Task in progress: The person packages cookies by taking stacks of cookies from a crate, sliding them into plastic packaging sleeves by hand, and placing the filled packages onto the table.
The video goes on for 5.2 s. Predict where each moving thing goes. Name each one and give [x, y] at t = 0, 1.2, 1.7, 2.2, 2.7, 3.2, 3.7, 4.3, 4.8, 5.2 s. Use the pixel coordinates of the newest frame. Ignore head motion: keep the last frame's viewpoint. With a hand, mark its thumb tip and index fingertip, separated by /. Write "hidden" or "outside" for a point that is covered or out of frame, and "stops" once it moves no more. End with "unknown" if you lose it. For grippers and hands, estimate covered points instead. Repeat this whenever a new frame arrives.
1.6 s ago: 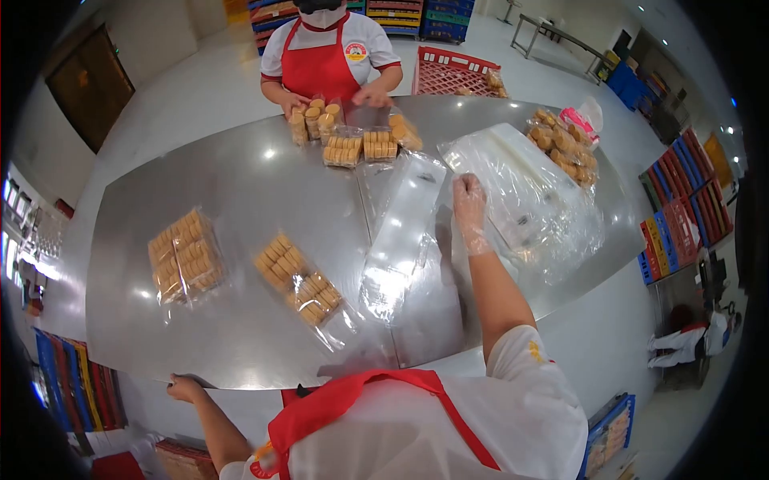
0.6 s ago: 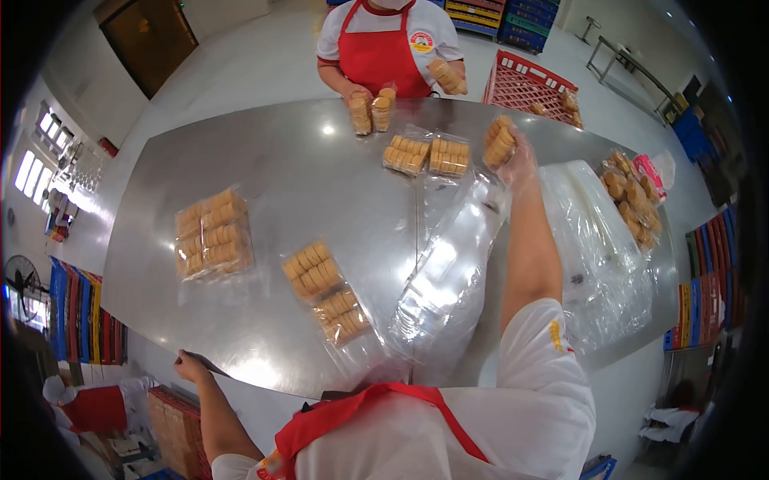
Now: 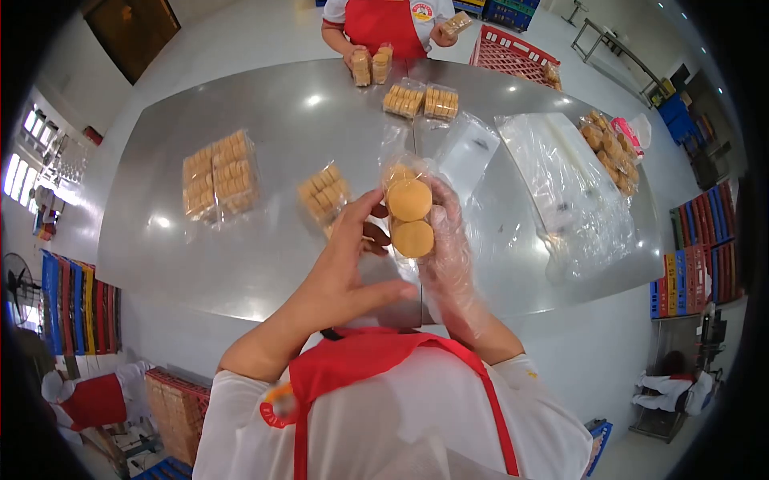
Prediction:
small clear pack of cookies: [408, 214] [341, 331] [337, 326] [341, 323] [454, 302] [446, 309] [418, 288] [403, 272] [380, 275] [348, 271]
long plastic sleeve of cookie packs: [330, 206] [330, 206] [330, 206] [330, 206] [330, 206] [342, 218] [353, 237] [365, 250] [359, 249] [337, 268]
left hand: [405, 293]/[381, 193] [318, 296]/[317, 300] [312, 297]/[321, 298] [334, 341]/[319, 304] [412, 305]/[405, 284] [374, 295]/[376, 285] [388, 270]/[411, 244] [413, 312]/[426, 288] [404, 330]/[423, 307] [363, 232]/[394, 192]
right hand: [441, 206]/[425, 178] [357, 290]/[355, 299] [353, 289]/[346, 291] [355, 318]/[342, 295] [473, 297]/[461, 268] [458, 310]/[451, 282] [407, 301]/[426, 252] [419, 281]/[407, 271] [409, 298]/[407, 283] [357, 287]/[362, 278]

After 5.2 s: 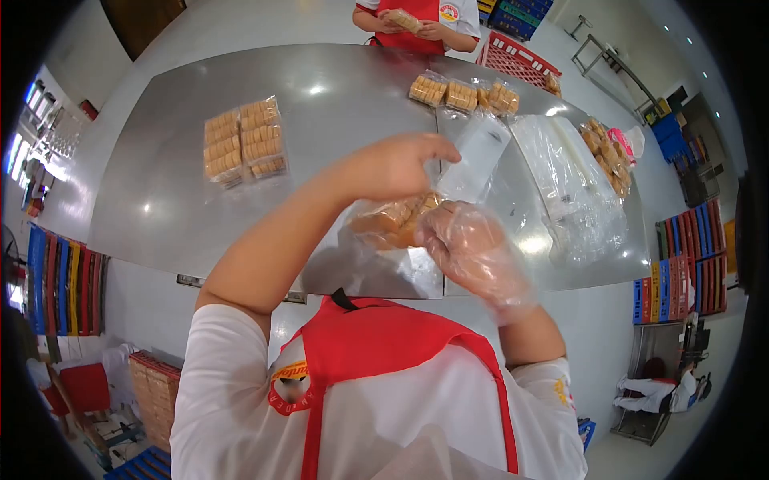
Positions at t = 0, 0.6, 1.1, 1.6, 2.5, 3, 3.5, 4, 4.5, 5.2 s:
small clear pack of cookies: [415, 218] [420, 200] [434, 189] [296, 186] [194, 192] [196, 175] [195, 182] stops
long plastic sleeve of cookie packs: [390, 223] [408, 238] [419, 227] [358, 240] [189, 169] [194, 157] stops
empty clear plastic sleeve: hidden hidden hidden hidden hidden hidden hidden [504, 209] [517, 233] [348, 259]
left hand: [426, 186]/[452, 155] [390, 226]/[417, 166] [433, 219]/[393, 137] [351, 296]/[351, 202] [177, 176]/[194, 164] [200, 182]/[177, 173] [431, 199]/[433, 180] [518, 240]/[520, 218] [537, 203]/[534, 175] [323, 228]/[308, 208]
right hand: [425, 232]/[428, 225] [409, 127]/[426, 120] [450, 131]/[464, 125] [344, 321]/[335, 311] [391, 225]/[393, 226] [393, 225]/[397, 229] [475, 240]/[475, 257] [555, 229]/[548, 242] [531, 242]/[505, 239] [455, 193]/[453, 197]

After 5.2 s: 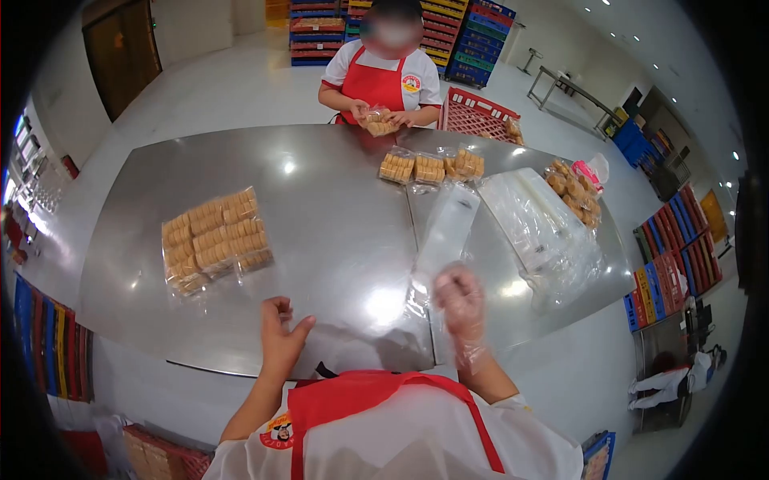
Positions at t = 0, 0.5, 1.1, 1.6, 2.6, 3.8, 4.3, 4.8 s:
empty clear plastic sleeve: [342, 348] [340, 341] [352, 330] [361, 343] [367, 350] [349, 289] [362, 252] [383, 299]
left hand: [315, 322]/[299, 304] [315, 304]/[316, 304] [321, 293]/[321, 299] [324, 295]/[329, 320] [329, 339]/[339, 340] [310, 304]/[315, 281] [411, 333]/[434, 296] [314, 245]/[315, 248]
right hand: [434, 283]/[433, 287] [377, 199]/[386, 185] [345, 286]/[344, 292] [347, 327]/[351, 331] [357, 324]/[354, 321] [379, 276]/[384, 279] [353, 261]/[345, 230] [348, 331]/[337, 258]

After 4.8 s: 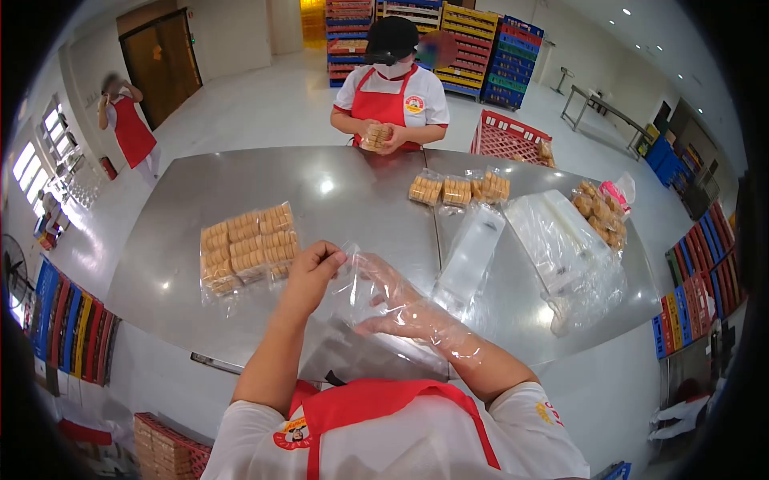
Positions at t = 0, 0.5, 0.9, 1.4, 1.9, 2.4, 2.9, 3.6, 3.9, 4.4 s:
empty clear plastic sleeve: [396, 306] [406, 322] [372, 301] [372, 287] stops
empty clear plastic sleeve: hidden hidden hidden hidden hidden [486, 252] [525, 283] [452, 363] [412, 375] [410, 388]
left hand: [338, 254]/[340, 257] [358, 285]/[359, 288] [343, 258]/[345, 254] [358, 299]/[337, 275] [453, 291]/[448, 279] [478, 293]/[476, 290] [542, 317]/[545, 311] [431, 315]/[428, 337] [396, 374]/[397, 375] [400, 415]/[401, 403]
right hand: [361, 331]/[357, 265] [379, 336]/[377, 293] [394, 339]/[392, 315] [425, 365]/[418, 366] [553, 319]/[548, 319] [541, 317]/[537, 317] [539, 314]/[542, 299] [447, 350]/[451, 348] [435, 349]/[427, 341] [423, 378]/[411, 365]

